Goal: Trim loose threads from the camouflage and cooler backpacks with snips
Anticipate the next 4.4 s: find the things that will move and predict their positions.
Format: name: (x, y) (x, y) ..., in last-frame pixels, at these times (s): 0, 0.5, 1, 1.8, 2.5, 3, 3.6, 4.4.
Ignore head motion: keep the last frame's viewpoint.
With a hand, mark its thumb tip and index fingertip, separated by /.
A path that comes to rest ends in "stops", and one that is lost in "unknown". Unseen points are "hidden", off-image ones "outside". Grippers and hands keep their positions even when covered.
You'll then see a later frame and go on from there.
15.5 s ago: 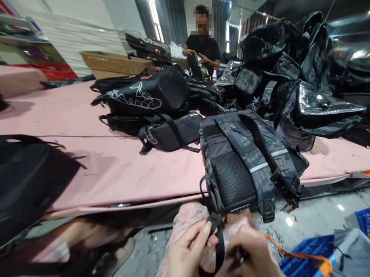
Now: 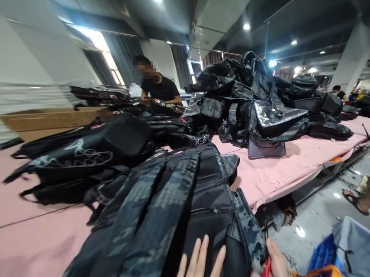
camouflage backpack: hidden hidden (226, 202) (216, 205) (196, 214) (192, 210) (189, 212) (196, 204)
red-handled thread snips: hidden hidden (276, 236) (274, 227) (216, 236) (172, 254) (171, 243) (169, 235)

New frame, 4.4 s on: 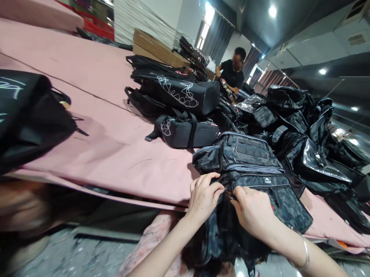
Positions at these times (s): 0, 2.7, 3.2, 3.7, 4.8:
camouflage backpack: (251, 189) hidden (253, 175) (265, 184) (253, 200)
red-handled thread snips: (232, 196) hidden hidden (301, 235) (305, 275)

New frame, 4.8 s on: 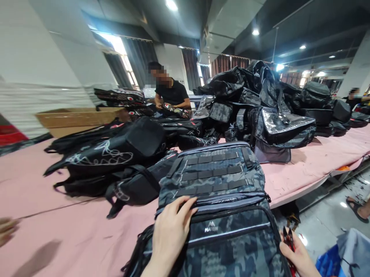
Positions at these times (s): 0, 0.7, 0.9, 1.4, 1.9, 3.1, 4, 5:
camouflage backpack: (214, 215) (215, 197) (212, 195) (212, 196) (216, 199) (220, 201) stops
red-handled thread snips: (289, 242) (246, 198) (236, 187) (229, 184) (235, 192) (225, 195) (223, 193) (222, 180)
left hand: (195, 208)/(196, 199) (199, 198)/(204, 190) (190, 194)/(197, 191) (189, 203)/(196, 195) (193, 206)/(196, 199) (209, 200)/(206, 201) (203, 202)/(203, 203) (187, 183)/(190, 188)
right hand: (280, 242)/(278, 236) (259, 189)/(266, 197) (225, 182)/(227, 195) (218, 181)/(228, 189) (225, 187)/(226, 196) (215, 196)/(217, 202) (216, 194)/(217, 201) (200, 184)/(202, 183)

